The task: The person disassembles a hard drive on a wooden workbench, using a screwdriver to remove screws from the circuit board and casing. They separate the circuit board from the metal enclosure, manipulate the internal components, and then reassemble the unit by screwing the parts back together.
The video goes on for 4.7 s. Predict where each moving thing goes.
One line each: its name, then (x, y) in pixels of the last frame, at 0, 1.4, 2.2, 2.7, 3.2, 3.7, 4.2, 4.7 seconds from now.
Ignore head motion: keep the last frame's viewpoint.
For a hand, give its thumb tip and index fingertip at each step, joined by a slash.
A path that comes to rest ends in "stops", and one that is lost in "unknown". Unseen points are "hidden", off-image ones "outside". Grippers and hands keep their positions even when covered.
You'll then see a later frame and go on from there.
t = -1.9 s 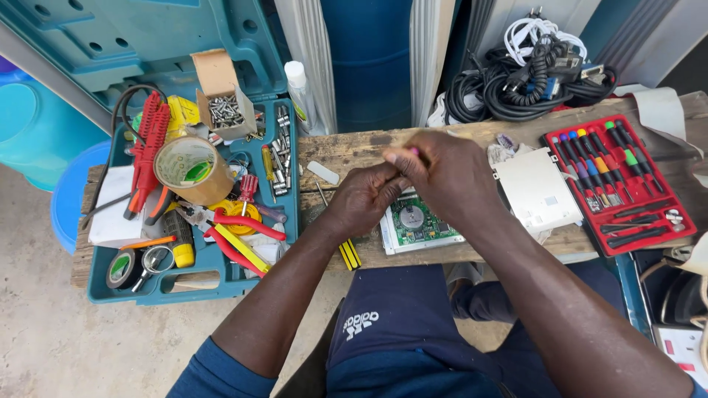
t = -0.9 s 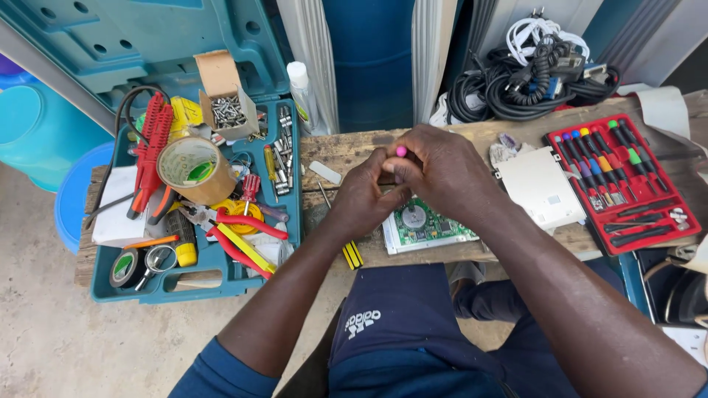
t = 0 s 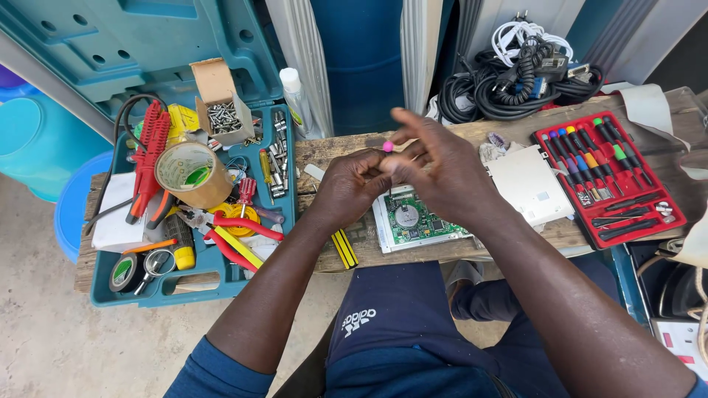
pink-capped black precision screwdriver: (389, 161) (358, 163) (391, 172) (382, 181) (395, 207) (408, 205) (407, 208) (417, 226)
green circuit board: (420, 218) (420, 218) (420, 218) (420, 218) (420, 218) (420, 218) (420, 218) (413, 206)
silver metal hard drive casing: (386, 227) (386, 227) (386, 227) (386, 227) (386, 227) (386, 227) (386, 227) (380, 205)
left hand: (400, 170)/(398, 167) (382, 151)/(361, 173) (419, 179)/(401, 189) (402, 185)/(395, 196) (405, 229)/(410, 216) (413, 233)/(399, 231) (407, 227)/(398, 232) (413, 239)/(400, 242)
right hand: (388, 165)/(397, 109) (388, 196)/(398, 195) (594, 196)/(597, 208) (543, 178)/(544, 172) (398, 218)/(395, 199) (407, 213)/(410, 197) (406, 214)/(404, 191) (399, 225)/(407, 218)

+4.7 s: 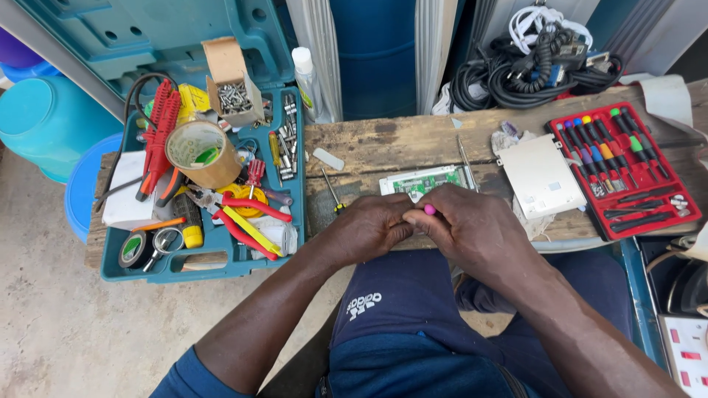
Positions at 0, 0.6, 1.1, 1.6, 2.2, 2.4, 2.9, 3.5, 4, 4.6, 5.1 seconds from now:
pink-capped black precision screwdriver: (428, 211) (421, 209) (419, 205) (424, 195) (431, 183) (417, 190) (413, 186) (409, 181) (426, 190) (459, 186) (487, 184)
green circuit board: (428, 187) (421, 179) (424, 186) (426, 183) (423, 196) (427, 190) (414, 202) (430, 188) (423, 197) (434, 185) (438, 183)
silver metal hard drive casing: (394, 186) (406, 172) (396, 222) (397, 216) (402, 212) (402, 212) (407, 215) (403, 219) (413, 219) (429, 211) (436, 209)
left hand: (424, 225)/(410, 228) (424, 246)/(408, 204) (416, 248)/(395, 182) (408, 240)/(395, 180) (410, 241)/(414, 170) (414, 243)/(415, 171) (412, 227)/(419, 191) (418, 205)/(403, 198) (425, 212)/(421, 203) (406, 214)/(414, 209) (412, 215)/(415, 216)
right hand: (410, 209)/(418, 203) (401, 212)/(410, 209) (412, 198)/(401, 215) (412, 188)/(411, 229) (411, 190)/(415, 190) (406, 197)/(398, 162) (420, 190)/(404, 170) (412, 199)/(419, 162) (428, 190)/(410, 170) (463, 177)/(461, 155) (507, 170)/(512, 152)

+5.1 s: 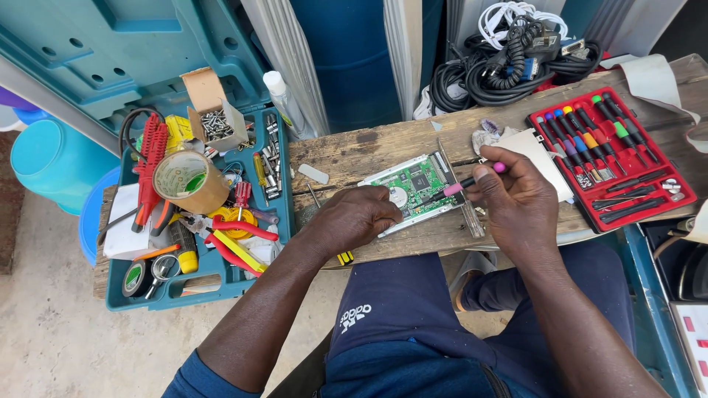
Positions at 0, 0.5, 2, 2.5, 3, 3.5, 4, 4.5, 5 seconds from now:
pink-capped black precision screwdriver: (462, 185) (639, 169) hidden hidden (490, 176) (480, 197) (478, 200) (480, 202) (473, 208)
green circuit board: (414, 188) (444, 175) (422, 189) (418, 194) (414, 183) (416, 179) (413, 181) (413, 185) (413, 191)
silver metal hard drive casing: (417, 213) (402, 171) (417, 205) (414, 212) (417, 203) (419, 194) (418, 200) (421, 204) (415, 214)
left hand: (393, 221)/(397, 222) (452, 207)/(446, 206) (412, 235)/(395, 163) (408, 233)/(397, 160) (400, 217)/(399, 176) (401, 199)/(401, 171) (402, 211)/(392, 158) (403, 218)/(392, 158) (406, 232)/(397, 161)
right hand: (480, 170)/(484, 151) (691, 162)/(698, 145) (458, 194)/(464, 186) (448, 188)/(453, 185) (472, 178)/(470, 170) (449, 198)/(459, 193) (445, 199)/(458, 188) (447, 206)/(459, 192) (446, 220)/(460, 197)

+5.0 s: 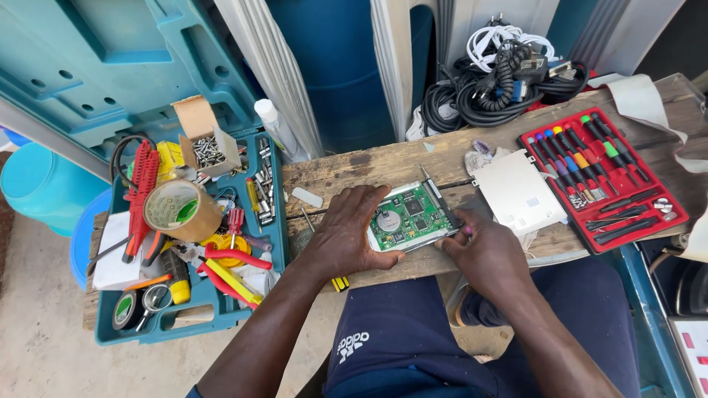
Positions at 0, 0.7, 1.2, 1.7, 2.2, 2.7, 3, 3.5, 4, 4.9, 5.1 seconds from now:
pink-capped black precision screwdriver: (467, 231) hidden hidden hidden hidden (463, 211) (458, 223) (459, 211) (461, 198) hidden hidden
green circuit board: (406, 217) (391, 224) (397, 213) (394, 215) (387, 215) (397, 215) (397, 216) (397, 217) (400, 205) (504, 181) (502, 182)
silver metal hard drive casing: (409, 239) (367, 234) (365, 220) (359, 219) (357, 219) (390, 239) (392, 241) (390, 242) (396, 234) (402, 215) (400, 216)
left hand: (400, 259)/(390, 186) (384, 269)/(379, 181) (381, 263)/(358, 167) (378, 256)/(344, 169) (375, 254)/(352, 174) (354, 230)/(359, 218) (367, 230)/(359, 222) (384, 258)/(369, 184) (390, 261)/(376, 169) (383, 253)/(379, 175) (383, 252)/(379, 174)
right hand: (440, 244)/(454, 219) (405, 267)/(388, 198) (398, 260)/(386, 182) (390, 256)/(382, 181) (385, 257)/(381, 182) (451, 213)/(437, 192) (437, 239)/(439, 193) (431, 254)/(423, 178) (439, 239)/(432, 167) (507, 231)/(551, 163) (506, 232)/(549, 165)

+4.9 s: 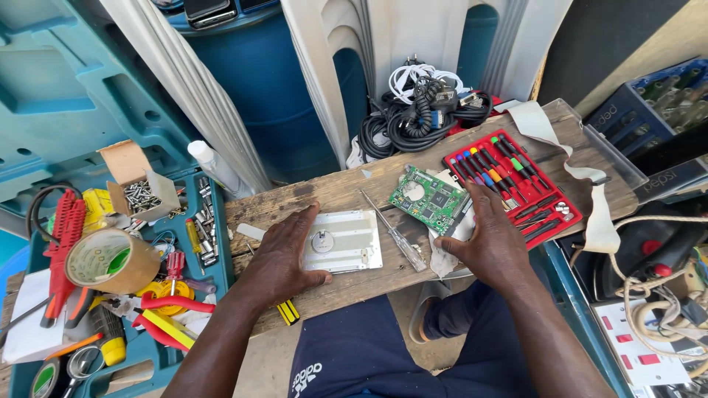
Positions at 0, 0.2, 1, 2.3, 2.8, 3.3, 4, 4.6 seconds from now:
pink-capped black precision screwdriver: hidden hidden (402, 260) (399, 257) (395, 260) (393, 243) (389, 221) (394, 210)
left hand: (329, 281)/(318, 204) (328, 279)/(318, 204) (335, 282)/(323, 200) (337, 280)/(328, 197) (339, 290)/(326, 202) (339, 294)/(321, 200) (334, 289)/(310, 195) (333, 289)/(315, 201)
right hand: (439, 245)/(466, 181) (438, 247)/(465, 183) (380, 269)/(380, 240) (380, 263)/(381, 236) (387, 262)/(379, 237) (377, 271)/(358, 250) (372, 234)/(369, 220) (376, 222)/(373, 215)

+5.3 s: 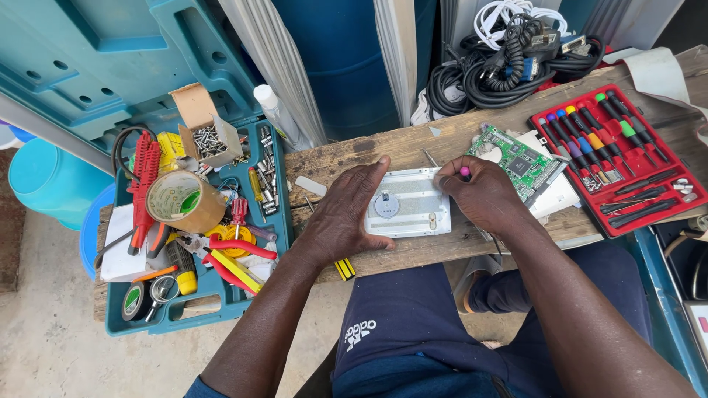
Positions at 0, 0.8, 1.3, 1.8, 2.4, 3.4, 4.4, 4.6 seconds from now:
pink-capped black precision screwdriver: (465, 174) (474, 211) (465, 226) (475, 220) (467, 217) (466, 213) (491, 212) (487, 213)
silver metal hard drive casing: (406, 203) (409, 202) (409, 201) (412, 197) (411, 194) (404, 202) (420, 188) (418, 186)
left hand: (392, 251)/(387, 160) (391, 244)/(392, 160) (396, 245)/(389, 151) (408, 239)/(392, 154) (418, 221)/(396, 159) (409, 205)/(400, 169) (414, 238)/(402, 143) (412, 235)/(404, 144)
right hand: (443, 185)/(437, 178) (461, 217)/(455, 199) (444, 232)/(450, 201) (443, 223)/(456, 191) (438, 209)/(445, 186) (417, 213)/(446, 171) (469, 198)/(455, 180) (449, 206)/(449, 177)

